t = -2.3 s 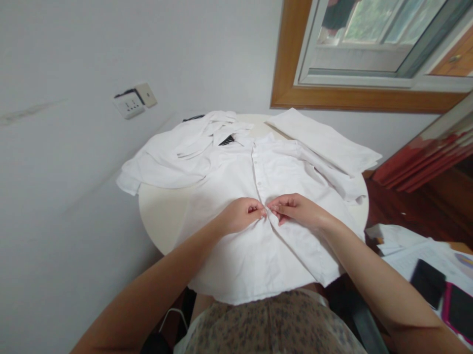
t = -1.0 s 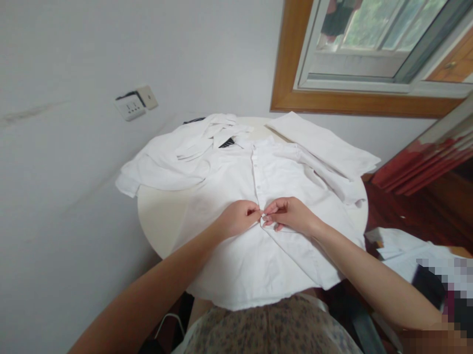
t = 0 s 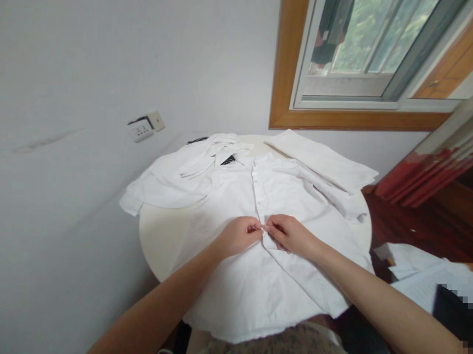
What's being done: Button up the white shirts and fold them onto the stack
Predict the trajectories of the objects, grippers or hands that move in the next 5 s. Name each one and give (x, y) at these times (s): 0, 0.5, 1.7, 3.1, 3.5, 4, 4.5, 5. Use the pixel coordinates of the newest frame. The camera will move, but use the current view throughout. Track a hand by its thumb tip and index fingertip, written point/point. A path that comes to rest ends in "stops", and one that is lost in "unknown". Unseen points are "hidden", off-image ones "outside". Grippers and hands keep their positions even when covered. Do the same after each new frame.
white button-up shirt: (263, 230) (262, 229) (261, 230) (265, 238) stops
left hand: (262, 233)/(259, 239) (259, 234)/(258, 239) (258, 239)/(260, 219) (246, 291)/(261, 264) (256, 254)/(261, 234) (243, 259)/(246, 232) (254, 220)/(255, 204) (236, 227)/(237, 210)
right hand: (266, 228)/(271, 237) (265, 227)/(271, 238) (273, 229)/(267, 211) (321, 278)/(310, 251) (276, 248)/(271, 225) (294, 249)/(292, 224) (272, 217)/(268, 202) unknown

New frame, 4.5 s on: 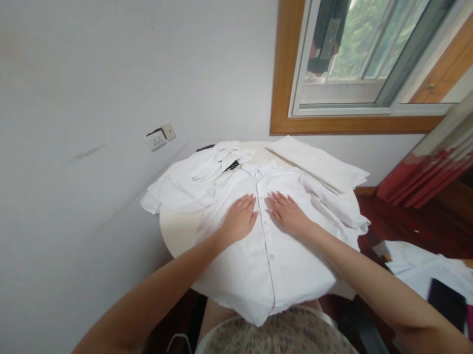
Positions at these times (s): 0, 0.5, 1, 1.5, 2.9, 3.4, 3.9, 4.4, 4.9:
left hand: (257, 216)/(257, 202) (241, 223)/(241, 208) (256, 200)/(256, 190) (244, 196)/(239, 185) (243, 188)/(237, 179) (249, 194)/(245, 184) (247, 193)/(245, 184) (246, 194)/(245, 185) (212, 182)/(218, 186)

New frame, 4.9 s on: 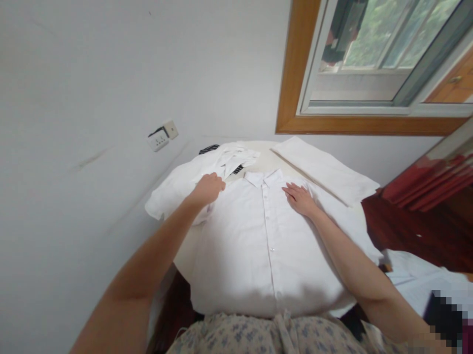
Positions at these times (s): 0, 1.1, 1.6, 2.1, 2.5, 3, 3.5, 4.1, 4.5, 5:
left hand: (216, 189)/(222, 192) (193, 197)/(198, 189) (188, 189)/(188, 181) (202, 172)/(199, 173) (257, 186)/(254, 191) (231, 187)/(233, 187) (222, 189)/(215, 197) (213, 186)/(213, 194) (216, 195)/(211, 194) (215, 226)/(218, 224)
right hand: (288, 195)/(283, 189) (290, 196)/(284, 190) (289, 196)/(284, 190) (289, 196)/(283, 190) (289, 195)/(283, 190) (287, 195)/(281, 192) (272, 199)/(274, 196) (303, 183)/(301, 183) (322, 209)/(317, 198) (307, 222)/(306, 215)

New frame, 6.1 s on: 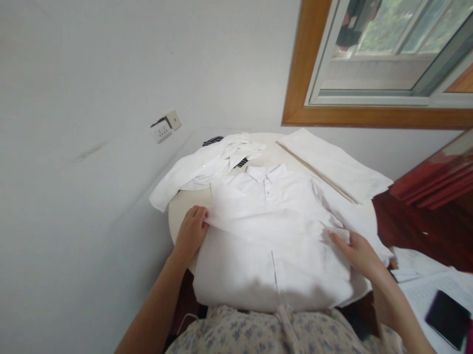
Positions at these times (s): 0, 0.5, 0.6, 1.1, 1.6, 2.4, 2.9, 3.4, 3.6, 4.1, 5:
left hand: (203, 223)/(208, 220) (212, 222)/(222, 214) (231, 220)/(238, 209) (236, 210)/(239, 200) (209, 188)/(216, 186) (212, 184)/(211, 185) (218, 187)/(212, 178) (231, 194)/(231, 182) (249, 212)/(252, 203) (238, 208)/(239, 193) (276, 228)/(278, 210)
right hand: (329, 232)/(329, 241) (328, 233)/(329, 230) (328, 229)/(328, 226) (328, 231)/(327, 229) (329, 235)/(329, 234) (332, 236)/(333, 236) (331, 231)/(332, 230) (336, 230)/(339, 220) (316, 235)/(305, 222) (301, 246)/(303, 224) (332, 196)/(325, 191)

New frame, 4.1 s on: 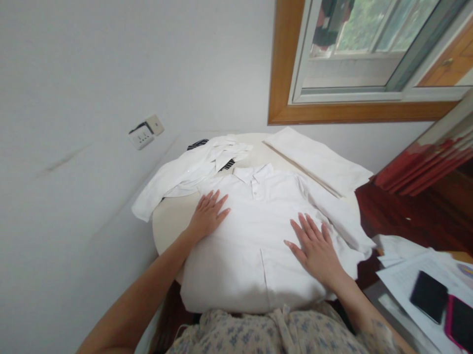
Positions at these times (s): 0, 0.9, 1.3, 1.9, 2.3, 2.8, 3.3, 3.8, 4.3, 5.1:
left hand: (227, 211)/(227, 196) (264, 229)/(266, 210) unknown
right hand: (290, 244)/(291, 222) (317, 192)/(311, 187) (313, 182)/(311, 178) (328, 184)/(335, 192) (278, 180)/(282, 186) (284, 189)/(288, 199) (316, 213)/(318, 215) (296, 168)/(300, 177) (270, 200)/(280, 199) (280, 214)/(285, 217)

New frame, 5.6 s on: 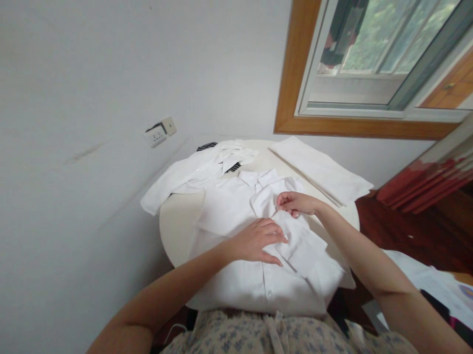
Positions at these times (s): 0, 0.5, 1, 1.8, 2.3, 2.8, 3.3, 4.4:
left hand: (282, 267)/(288, 246) (259, 222)/(265, 214) (250, 216)/(252, 213) (219, 194)/(209, 185) (214, 207)/(201, 197) (206, 206)/(199, 205) (203, 209)/(203, 206) (212, 213)/(213, 211)
right hand: (278, 212)/(279, 207) (273, 192)/(273, 188) (275, 191)/(272, 187) (302, 173)/(306, 182) (305, 173)/(304, 175) (302, 177)/(300, 178) (309, 169)/(308, 170) (315, 214)/(311, 211)

